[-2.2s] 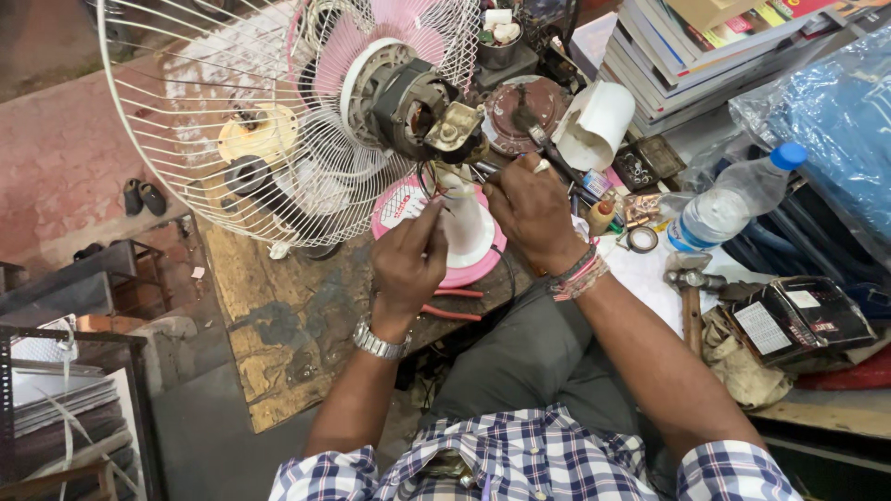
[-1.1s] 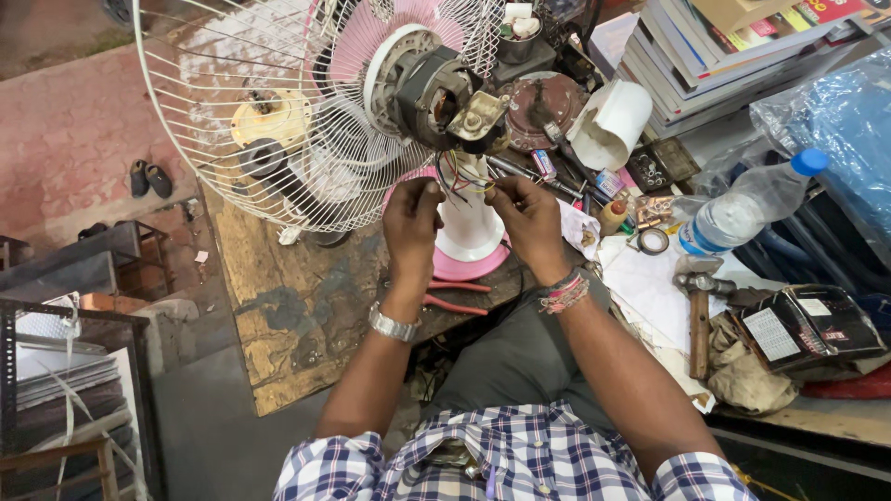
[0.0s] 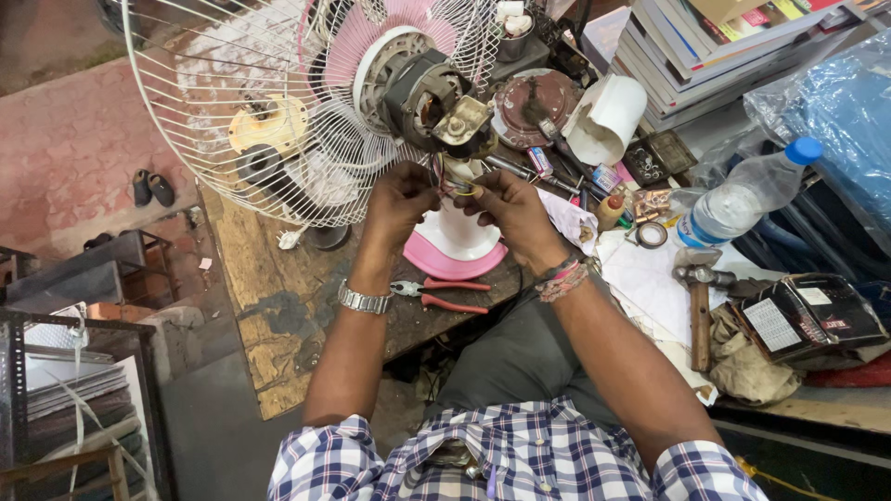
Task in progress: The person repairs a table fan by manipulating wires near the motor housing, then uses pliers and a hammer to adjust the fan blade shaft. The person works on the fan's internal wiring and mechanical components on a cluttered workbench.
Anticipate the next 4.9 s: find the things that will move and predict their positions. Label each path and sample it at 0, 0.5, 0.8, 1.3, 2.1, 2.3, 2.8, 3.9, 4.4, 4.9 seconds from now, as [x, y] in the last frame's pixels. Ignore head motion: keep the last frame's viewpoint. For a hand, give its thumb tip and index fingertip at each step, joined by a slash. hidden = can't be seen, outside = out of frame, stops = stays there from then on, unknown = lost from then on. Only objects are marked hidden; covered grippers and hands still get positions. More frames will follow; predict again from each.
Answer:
left hand: [435, 192]/[432, 181] [453, 187]/[452, 181] [454, 188]/[454, 181] [463, 189]/[462, 169] [464, 183]/[464, 177] [467, 182]/[469, 173] [463, 203]/[452, 197] [467, 191]/[467, 195] stops
right hand: [476, 188]/[470, 188] [474, 199]/[472, 185] [475, 195]/[481, 171] [482, 188]/[482, 184] [485, 187]/[481, 177] [480, 193]/[478, 183] [484, 190]/[489, 183] stops

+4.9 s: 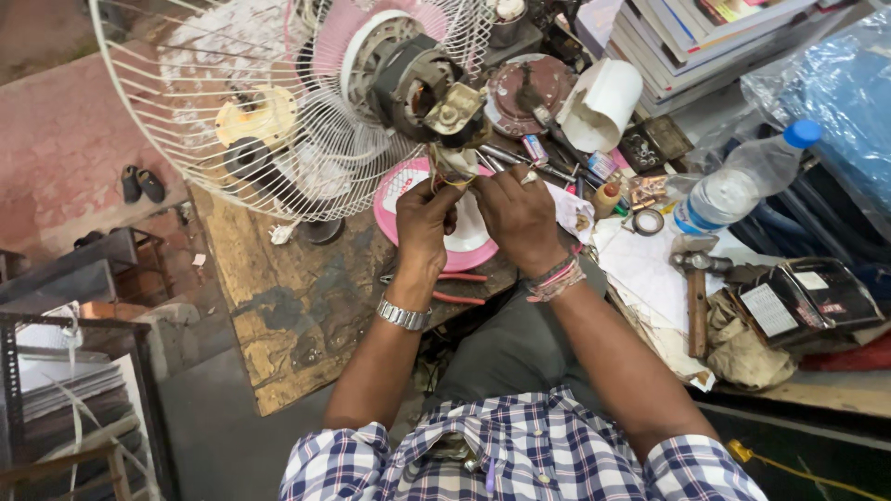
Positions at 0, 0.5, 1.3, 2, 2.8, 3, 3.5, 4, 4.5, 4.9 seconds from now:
left hand: [459, 183]/[458, 190] [459, 189]/[462, 189] [458, 187]/[459, 189] [456, 187]/[457, 185] [453, 189]/[454, 191] [435, 201]/[435, 195] [384, 204]/[391, 203] [373, 218]/[373, 212] [431, 180]/[423, 168] [364, 161]/[362, 160]
right hand: [475, 188]/[478, 181] [479, 195]/[483, 188] [476, 188]/[476, 192] [478, 205]/[487, 188] [472, 196]/[474, 177] [477, 183]/[479, 176] [482, 173]/[485, 173] [506, 223]/[506, 211] [487, 271]/[483, 264] [483, 275]/[480, 269]

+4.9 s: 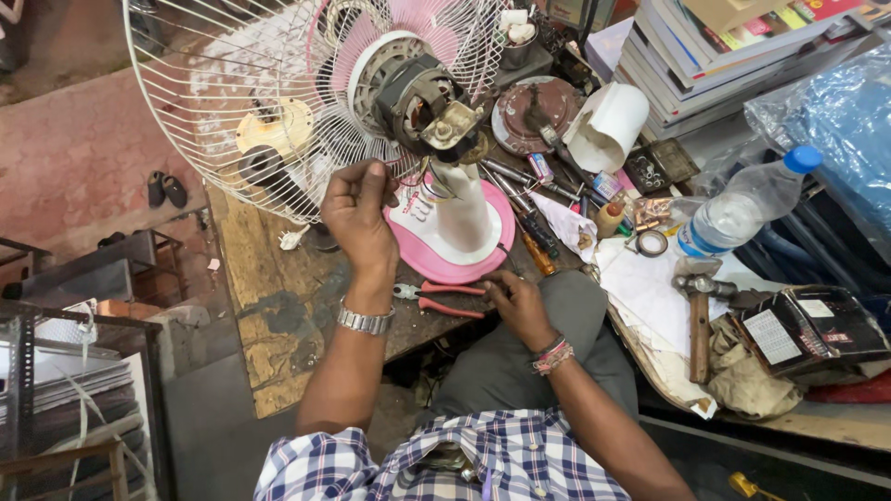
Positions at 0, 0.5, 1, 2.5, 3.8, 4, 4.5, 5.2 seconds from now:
pink and white table fan: [412, 132] [412, 132] [412, 132] [405, 135] [407, 144] [407, 144] [403, 146] [394, 147]
left hand: [376, 166]/[374, 165] [401, 173]/[389, 175] [222, 173]/[160, 171] [351, 142]/[341, 122] [393, 188]/[403, 182] [408, 208]/[421, 203] [422, 237]/[408, 230] [482, 216]/[420, 182]
right hand: [488, 284]/[485, 278] [487, 284]/[486, 279] [485, 285]/[484, 279] [486, 284]/[485, 280] [483, 281]/[485, 274] [484, 278]/[487, 269] [490, 271]/[495, 256] [491, 271]/[494, 262]

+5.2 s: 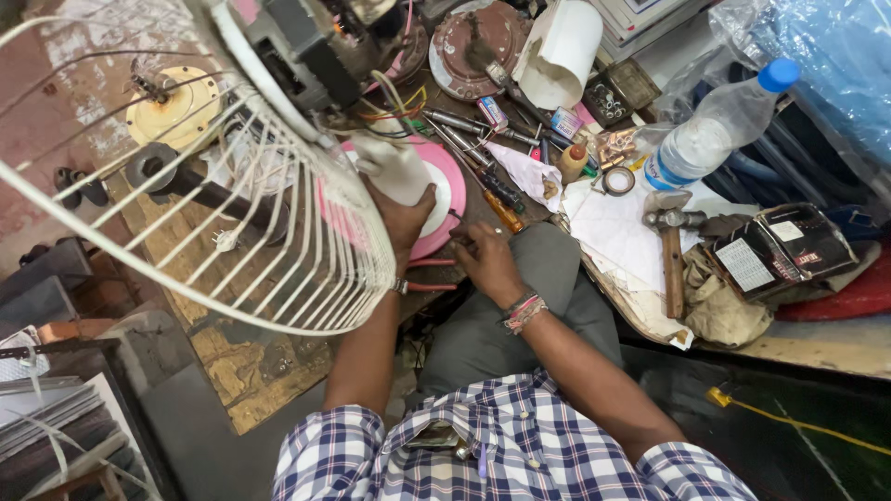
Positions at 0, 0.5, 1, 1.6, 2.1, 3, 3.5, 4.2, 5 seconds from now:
pink and white table fan: [320, 125] [292, 129] [288, 135] [282, 143] [279, 142] [283, 143] [289, 142] [290, 146] [328, 129]
black-handled screwdriver: [493, 182] [485, 169] [474, 172] [459, 204] stops
orange-handled screwdriver: [500, 207] hidden hidden [478, 174] [477, 176] [482, 207] stops
left hand: [435, 186]/[361, 160] [418, 202]/[344, 181] [417, 201]/[343, 183] [416, 204]/[340, 186] [415, 201]/[341, 184] [415, 203]/[341, 185] [419, 203]/[344, 184] [418, 206]/[347, 185] [436, 197]/[375, 174]
right hand: [454, 245]/[456, 234] [492, 192]/[497, 170] [478, 207]/[472, 190] [489, 202]/[501, 183] [482, 205]/[490, 170] [488, 172]/[488, 164] [458, 132]/[459, 134] [446, 122]/[441, 124] [459, 254]/[460, 232]

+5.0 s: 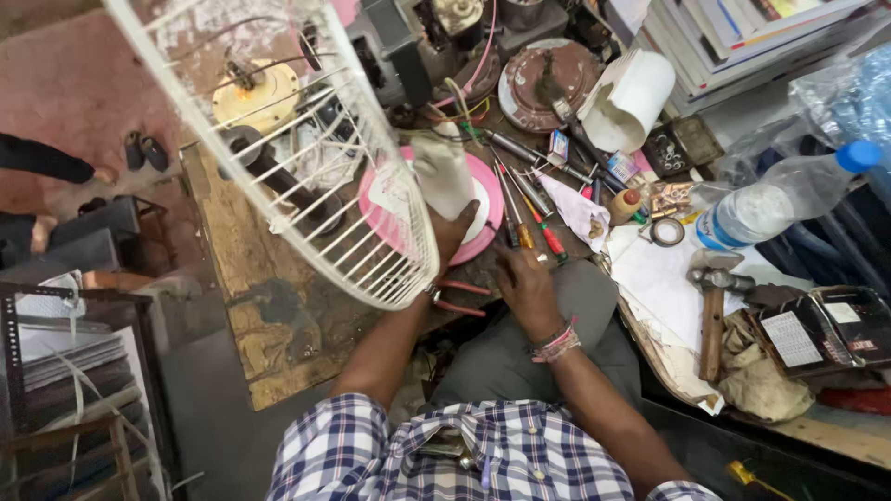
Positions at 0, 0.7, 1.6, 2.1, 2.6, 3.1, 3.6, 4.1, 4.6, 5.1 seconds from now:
pink and white table fan: [383, 132] [389, 132] [398, 101] [389, 111] [391, 114] [391, 116] [368, 103] stops
left hand: [476, 211]/[420, 181] [461, 217]/[415, 182] [456, 233]/[443, 211] [387, 132]/[379, 159] [387, 131]/[374, 156] [379, 136]/[370, 157] [378, 144]/[373, 169] [377, 144]/[371, 168] [379, 145]/[374, 164] [365, 141]/[361, 145]
right hand: [496, 271]/[500, 250] [500, 259]/[500, 246] [491, 260]/[490, 248] [489, 265]/[488, 256] [487, 268]/[485, 260] [458, 245]/[462, 236] [384, 122]/[382, 110] [379, 119]/[373, 109] [394, 122]/[372, 114] [396, 147]/[355, 109]

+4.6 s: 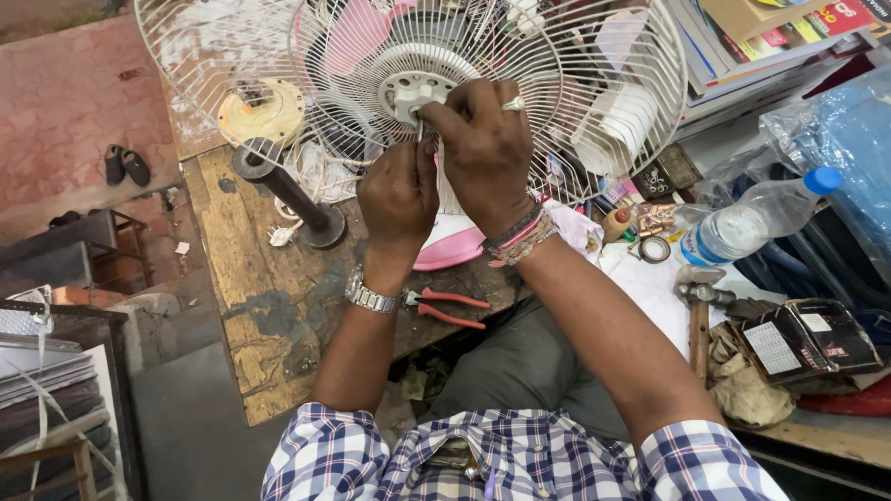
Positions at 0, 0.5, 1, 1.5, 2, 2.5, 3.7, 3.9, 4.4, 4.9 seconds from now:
pink and white table fan: [420, 103] [419, 99] [422, 102] [431, 116] [442, 128] [437, 122] [427, 138] stops
red-handled pliers: [441, 306] [441, 306] [441, 306] [441, 306] [441, 306] [421, 300] [453, 143] [457, 150] [436, 148] [442, 149]
left hand: [428, 141]/[420, 160] [417, 136]/[411, 141] [417, 121]/[404, 115] [415, 119]/[407, 115] [416, 117]/[405, 126] [414, 116]/[404, 125] [402, 116]/[396, 121] [401, 114]/[395, 121] [397, 117]/[393, 127] [398, 121]/[393, 128]
right hand: [445, 121]/[429, 111] [444, 144]/[414, 106] [444, 170]/[410, 104] [484, 257]/[472, 227] [534, 247]/[533, 237] [451, 320]/[440, 291] [494, 185]/[497, 135] [485, 206]/[492, 146] [480, 193]/[475, 150] [482, 189]/[476, 149]

